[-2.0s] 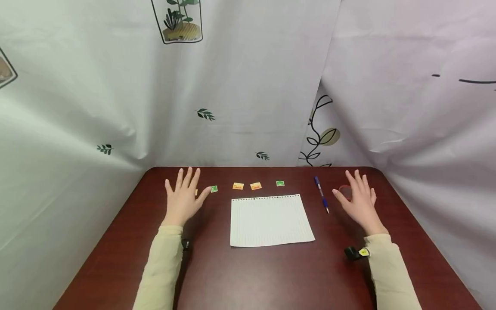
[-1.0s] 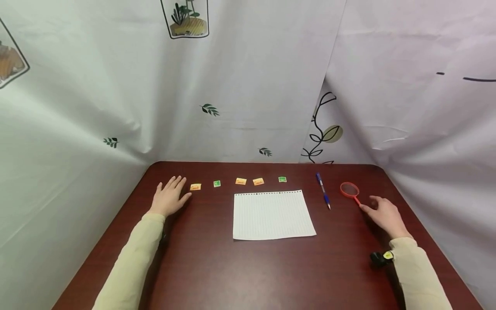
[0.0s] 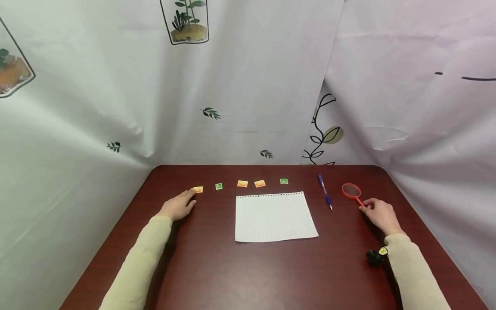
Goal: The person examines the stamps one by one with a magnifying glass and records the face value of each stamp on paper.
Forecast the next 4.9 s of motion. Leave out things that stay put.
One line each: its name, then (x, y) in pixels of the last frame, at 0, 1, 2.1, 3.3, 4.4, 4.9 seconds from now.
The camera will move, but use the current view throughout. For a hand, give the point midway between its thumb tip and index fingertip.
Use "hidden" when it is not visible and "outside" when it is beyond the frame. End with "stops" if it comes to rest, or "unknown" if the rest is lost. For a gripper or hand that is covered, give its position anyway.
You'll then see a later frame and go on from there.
red magnifying glass: (354, 194) (353, 194) (354, 190) (277, 162) (215, 183) (212, 192)
orange postage stamp: (198, 189) (199, 194) (200, 195) hidden (200, 200) (201, 200)
right hand: (364, 208) (364, 210) (362, 208) (286, 173) (223, 194) (220, 203)

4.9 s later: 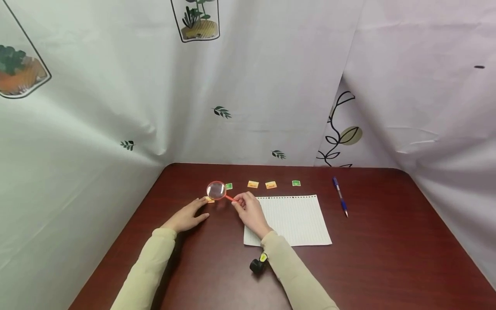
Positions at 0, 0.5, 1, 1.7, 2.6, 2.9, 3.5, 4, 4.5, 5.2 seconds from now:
red magnifying glass: (220, 193) (218, 199) (218, 200) (218, 202) (213, 198) (214, 192) (242, 186) (287, 176) (333, 168) (369, 175)
right hand: (229, 204) (227, 208) (227, 210) (227, 212) (223, 207) (225, 203) (253, 196) (299, 188) (348, 182) (385, 191)

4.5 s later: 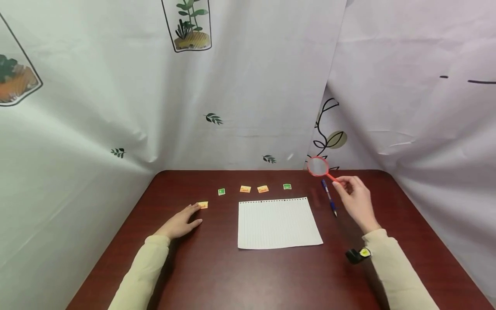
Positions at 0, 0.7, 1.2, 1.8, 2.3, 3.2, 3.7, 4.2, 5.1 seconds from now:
red magnifying glass: (322, 170) (355, 175) (362, 187) (362, 199) stops
right hand: (335, 183) (369, 191) (377, 202) (376, 213) (376, 216) (376, 217) (378, 213) (362, 209) (335, 212)

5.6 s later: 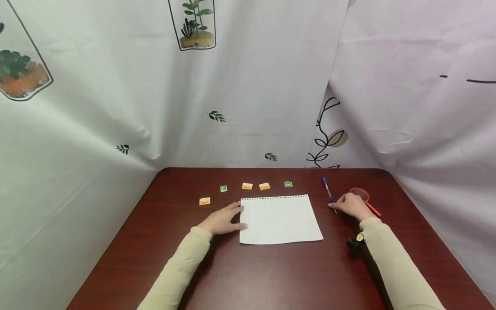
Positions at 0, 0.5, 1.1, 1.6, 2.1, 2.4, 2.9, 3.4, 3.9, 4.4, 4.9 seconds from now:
blue ballpoint pen: (329, 195) (326, 195) (328, 189) (330, 176) (327, 172) (321, 176) (308, 179) (291, 189) (276, 196) (266, 199) (264, 201)
right hand: (334, 211) (332, 211) (333, 207) (330, 193) (318, 188) (308, 187) (289, 190) (272, 197) (258, 204) (249, 208) (248, 210)

